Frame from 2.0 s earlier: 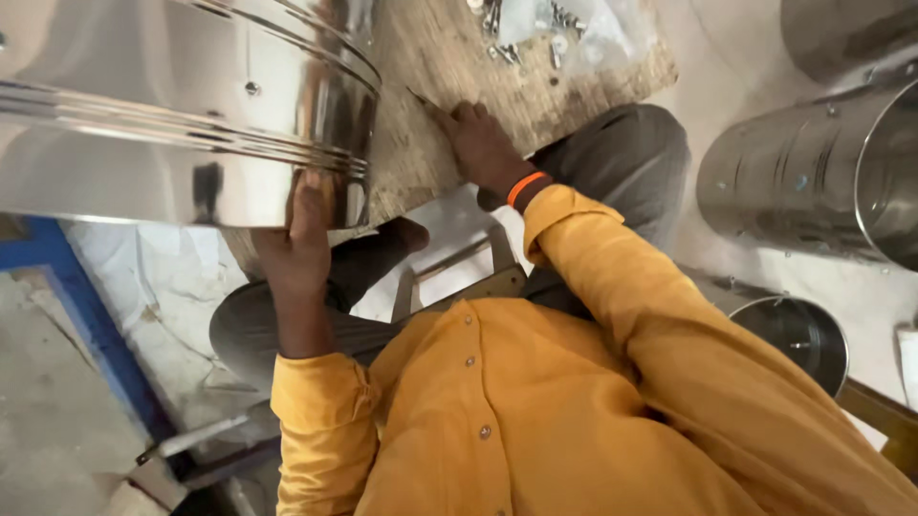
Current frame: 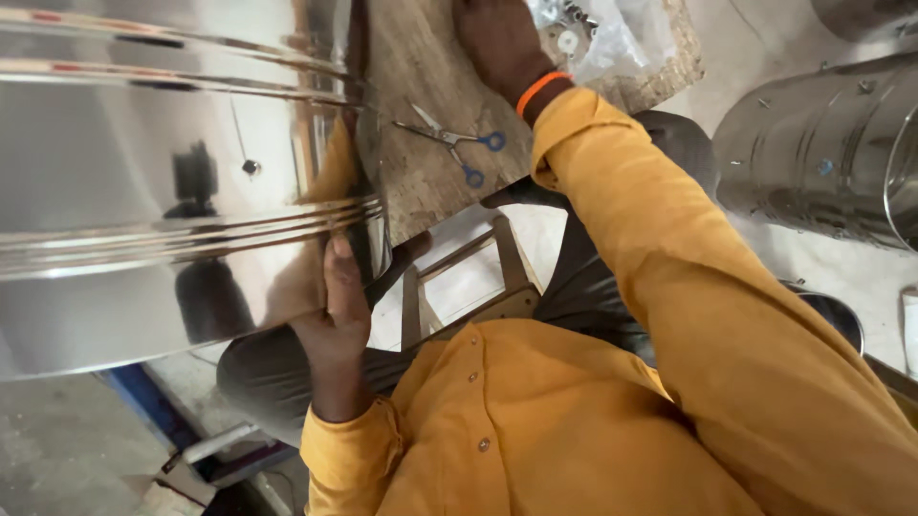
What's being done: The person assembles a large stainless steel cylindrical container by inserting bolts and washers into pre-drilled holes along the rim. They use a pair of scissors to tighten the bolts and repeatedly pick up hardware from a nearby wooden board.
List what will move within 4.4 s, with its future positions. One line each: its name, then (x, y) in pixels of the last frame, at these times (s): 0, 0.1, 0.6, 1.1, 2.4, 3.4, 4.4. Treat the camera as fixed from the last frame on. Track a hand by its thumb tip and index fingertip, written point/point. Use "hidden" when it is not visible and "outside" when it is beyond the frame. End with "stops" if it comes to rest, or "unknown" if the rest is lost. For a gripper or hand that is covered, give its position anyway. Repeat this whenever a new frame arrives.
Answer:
large stainless steel cylinder: (179, 158) (176, 159) (168, 139) (190, 160) stops
white washer: hidden hidden (484, 3) hidden (436, 257) (509, 191) (540, 223)
small metal lug bolt: hidden hidden hidden hidden hidden (514, 183) (536, 224)
left hand: (334, 243)/(342, 240) (332, 241)/(338, 239) (362, 256)/(336, 236) (380, 261)/(370, 253) (430, 261)/(433, 251) (499, 205)/(502, 185) (562, 86)/(567, 65)
right hand: (471, 31)/(466, 11) (474, 40)/(470, 26) (498, 20)/(491, 17) (507, 174)/(503, 168) (548, 72)/(552, 60) (512, 200)/(509, 169) (556, 214)/(537, 211)

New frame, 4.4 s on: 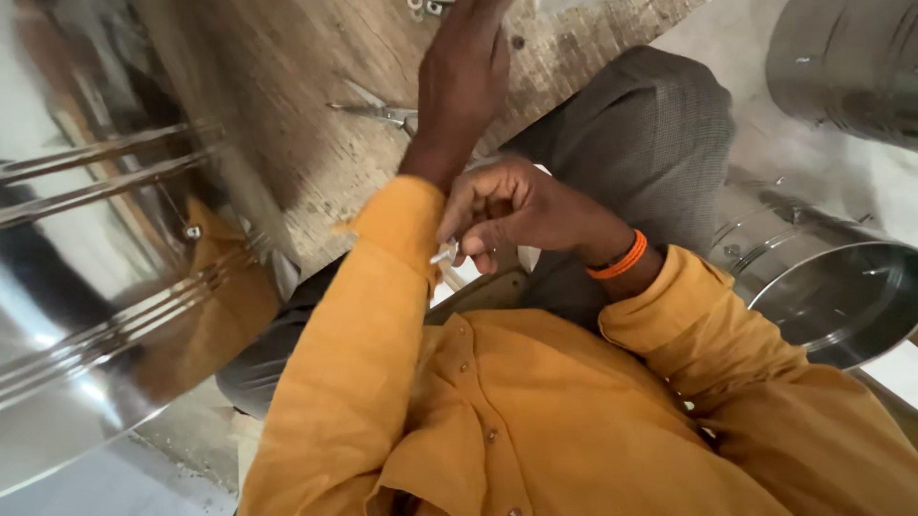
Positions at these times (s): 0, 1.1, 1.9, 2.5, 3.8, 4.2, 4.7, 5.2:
large stainless steel cylinder: (108, 215) (108, 215) (108, 215) (30, 241) (88, 134) (12, 80) outside (25, 4)
white washer: (449, 252) (467, 226) (356, 257) outside hidden hidden hidden hidden
small metal lug bolt: (443, 255) (466, 224) (358, 256) outside (76, 300) (117, 268) (138, 250) (85, 262)
left hand: (498, 39)/(501, 9) outside/(482, 11) (162, 340)/(167, 338) (88, 315)/(53, 306) (166, 221)/(175, 192) (184, 207)/(187, 175) (206, 180)/(212, 150) (227, 128)/(233, 101)
right hand: (466, 242)/(447, 236) (484, 217)/(470, 210) (372, 254)/(357, 242) outside (103, 302)/(62, 292) (141, 272)/(102, 255) (154, 260)/(134, 236) (111, 259)/(65, 242)

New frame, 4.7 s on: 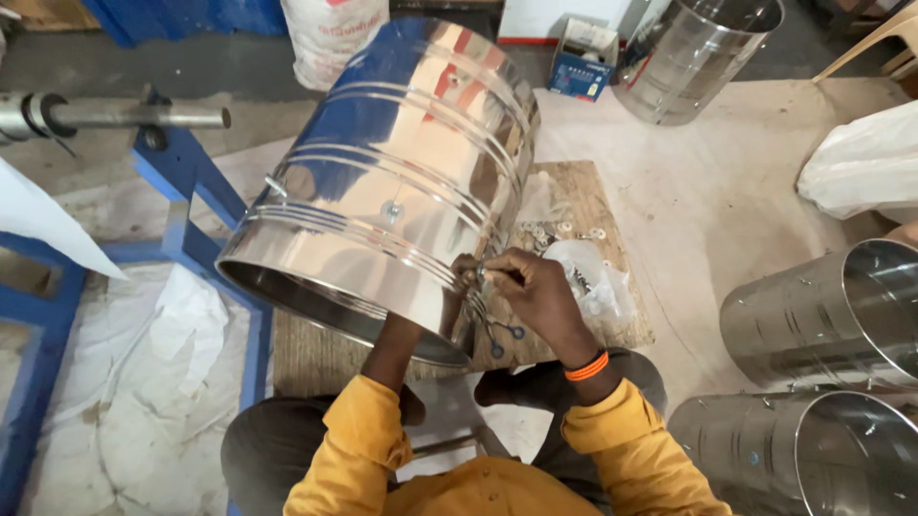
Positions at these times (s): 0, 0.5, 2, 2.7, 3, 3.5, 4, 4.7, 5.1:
small metal lug bolt: (483, 271) (492, 260) (474, 247) (481, 251) (493, 254) stops
left hand: (464, 273)/(470, 265) (472, 263)/(479, 256) (457, 244)/(457, 233) (459, 242)/(459, 230) (462, 251)/(460, 238) (465, 257)/(463, 242) (448, 259)/(447, 243) (463, 265)/(466, 252) (463, 267)/(463, 249)
right hand: (490, 277)/(487, 266) (502, 264)/(497, 250) (474, 250)/(489, 244) (484, 255)/(499, 250) (492, 259)/(510, 251) stops

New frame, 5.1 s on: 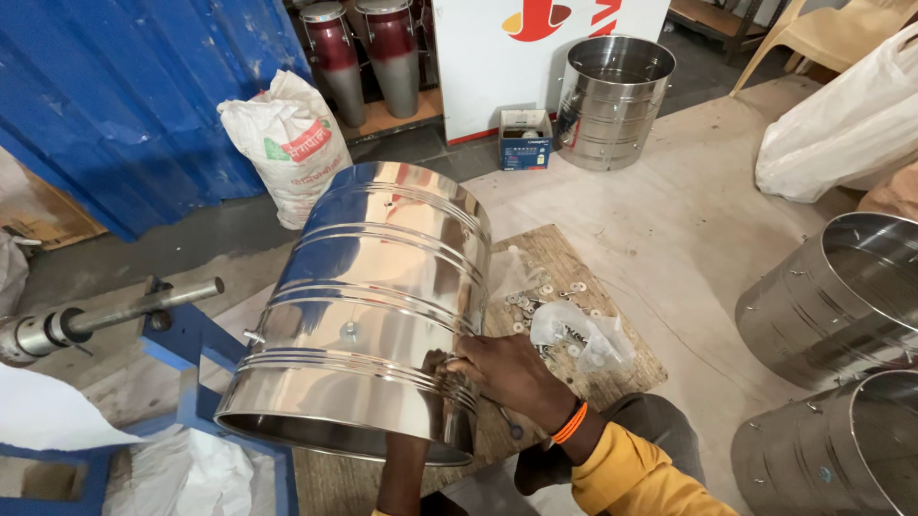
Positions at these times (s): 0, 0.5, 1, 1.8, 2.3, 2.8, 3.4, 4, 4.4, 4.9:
large stainless steel cylinder: (366, 312) (368, 310) (370, 308) (368, 311) (368, 306) (374, 312) (366, 328) (359, 335) (367, 328) (360, 337)
small metal lug bolt: (450, 363) (450, 360) (453, 357) (449, 359) (445, 364) (450, 367) (438, 390) (447, 373) (440, 387) (442, 386)
left hand: (439, 372)/(436, 353) (444, 365)/(438, 346) (442, 363)/(443, 343) (437, 364)/(440, 341) (444, 380)/(441, 342) (454, 370)/(460, 353) (452, 377)/(463, 360) (458, 398)/(463, 355) (445, 385)/(455, 360) (451, 401)/(457, 354)
right hand: (450, 370)/(465, 355) (450, 366)/(467, 355) (452, 362)/(481, 362) (456, 368)/(459, 350) (466, 377)/(453, 352) (460, 371)/(466, 363) (458, 384)/(437, 379) (446, 377)/(466, 383) (458, 386)/(448, 373) (452, 392)/(457, 380)

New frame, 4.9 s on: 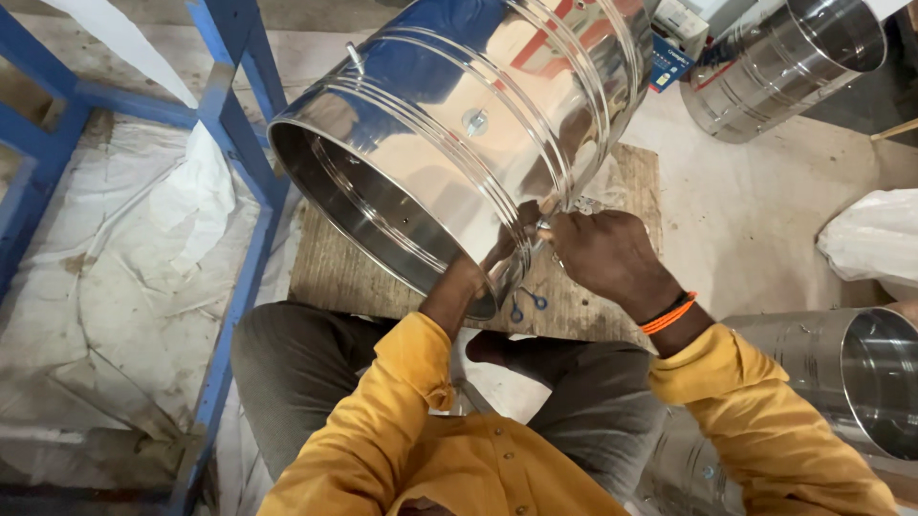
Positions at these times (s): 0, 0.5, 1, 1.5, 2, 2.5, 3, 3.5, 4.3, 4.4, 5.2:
large stainless steel cylinder: (466, 126) (458, 119) (461, 136) (460, 118) (438, 117) (474, 118) (457, 121) (444, 134) (461, 142) (455, 142) (443, 128)
blue-handled scissors: (516, 291) (516, 291) (516, 291) (516, 291) (516, 291) (525, 276) (515, 275) (547, 277) (520, 269) (512, 261) (495, 263)
small metal lug bolt: (544, 225) (538, 219) (540, 234) (544, 214) (501, 166) (445, 110) (420, 94) (434, 141) (442, 140) (437, 139) (449, 152)
left hand: (518, 243)/(534, 208) (509, 225)/(520, 204) (528, 228)/(542, 222) (519, 210)/(522, 213) (493, 272)/(484, 270) (444, 240)/(437, 208) (420, 217)/(421, 195) (451, 251)/(445, 236) (454, 255)/(458, 241) (449, 250)/(452, 239) (466, 266)/(463, 253)
right hand: (550, 235)/(562, 229) (550, 221)/(552, 213) (546, 237)/(558, 248) (563, 207)/(553, 238) (556, 315)/(551, 319) (540, 298)/(558, 274) (535, 299)/(543, 281) (576, 300)/(574, 272) (590, 292)/(585, 264) (581, 286)/(581, 262) (535, 315)/(548, 267)

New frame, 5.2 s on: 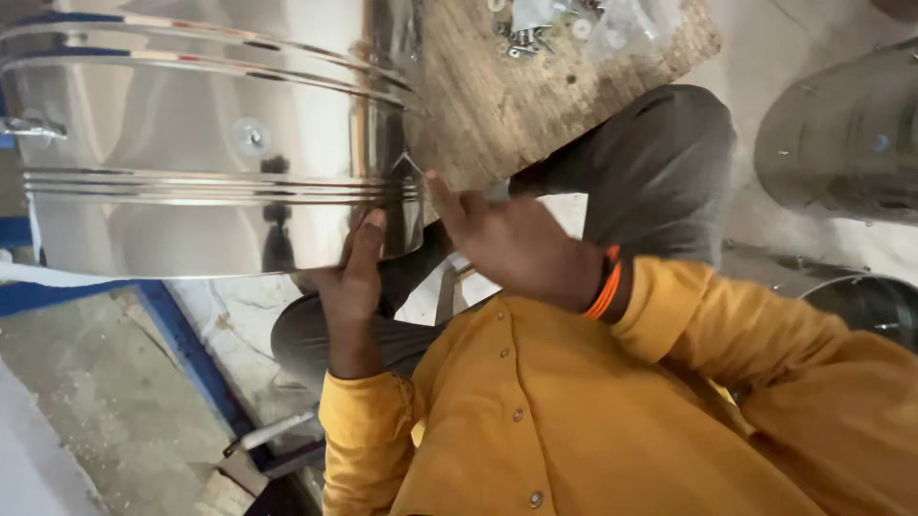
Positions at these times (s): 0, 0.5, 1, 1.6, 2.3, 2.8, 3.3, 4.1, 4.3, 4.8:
large stainless steel cylinder: (215, 122) (254, 113) (235, 103) (207, 98) (174, 110) (177, 110) (176, 103) (182, 114) (191, 117) (250, 113)
blue-handled scissors: (427, 178) (473, 160) (400, 169) (354, 157) (369, 115) (365, 129) (364, 142) (406, 145) (421, 141) (512, 121)
small metal lug bolt: (251, 136) (246, 138) (216, 120) (139, 110) (120, 103) (130, 92) (115, 90) (119, 84) (149, 96) (260, 140)
left hand: (378, 225)/(370, 210) (361, 236)/(359, 222) (337, 212)/(347, 198) (269, 202)/(245, 174) (231, 191)/(216, 158) (249, 190)/(231, 167) (230, 180)/(217, 155) (242, 187)/(235, 159) (280, 221)/(259, 187) (364, 222)/(342, 206)
right hand: (472, 228)/(436, 176) (482, 164)/(454, 152) (445, 217)/(407, 165) (414, 169)/(407, 153) (385, 127)/(369, 102) (368, 121)/(344, 126) (387, 146)/(344, 135) (456, 156)/(400, 127) (458, 160)/(418, 125) (537, 159)/(501, 111)

